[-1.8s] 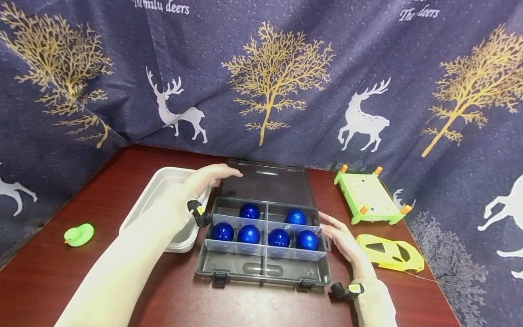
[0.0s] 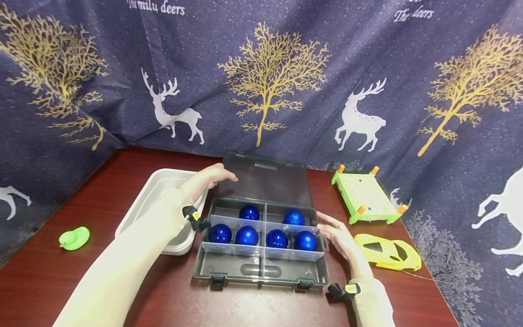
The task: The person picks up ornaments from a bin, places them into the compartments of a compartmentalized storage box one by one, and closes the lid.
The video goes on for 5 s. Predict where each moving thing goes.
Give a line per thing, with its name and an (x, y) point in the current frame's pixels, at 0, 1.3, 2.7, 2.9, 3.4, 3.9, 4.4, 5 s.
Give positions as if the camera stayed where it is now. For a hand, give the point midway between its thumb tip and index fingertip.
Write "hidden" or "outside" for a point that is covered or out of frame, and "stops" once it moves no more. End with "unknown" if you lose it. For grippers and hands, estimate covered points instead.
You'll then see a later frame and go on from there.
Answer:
gray compartment storage box with hinged lid: (262, 225) (263, 217) (264, 216) (265, 216) (263, 224) (264, 230) (264, 240) (263, 240)
left hand: (228, 175) (218, 166) (217, 167) (215, 165) (213, 168) (205, 184) (206, 209) (211, 223)
right hand: (317, 220) (318, 221) (316, 172) (323, 172) (326, 184) (330, 206) (326, 226) (319, 236)

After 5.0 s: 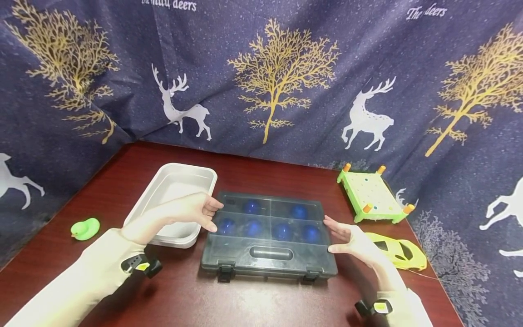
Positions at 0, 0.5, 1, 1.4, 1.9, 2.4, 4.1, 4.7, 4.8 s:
left hand: (218, 218) (220, 218) (223, 225) (225, 246) stops
right hand: (325, 234) (325, 234) (324, 227) (299, 232) (269, 247) (250, 265) (227, 284) (222, 286) (221, 285)

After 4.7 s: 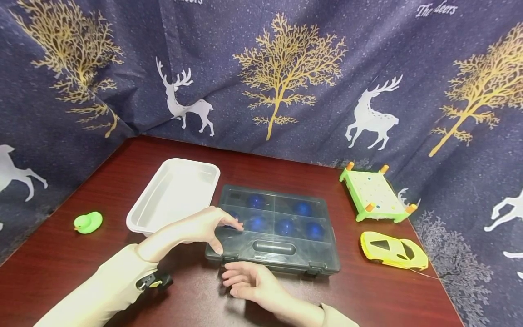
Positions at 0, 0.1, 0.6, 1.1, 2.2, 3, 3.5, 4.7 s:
left hand: (230, 244) (230, 243) (229, 243) (229, 243) (230, 245) (230, 245) (230, 244) (284, 244)
right hand: (225, 282) (224, 282) (232, 258) (228, 256) (227, 254) (227, 253) (227, 253) (292, 236)

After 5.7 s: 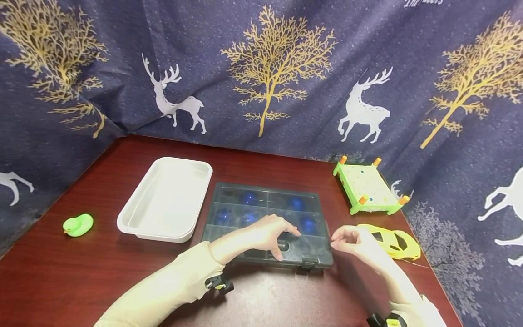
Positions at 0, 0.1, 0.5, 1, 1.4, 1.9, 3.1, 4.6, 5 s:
right hand: (332, 246) (333, 252) (331, 259) (324, 252) (324, 252) (327, 274) (317, 291) (309, 258) (304, 261)

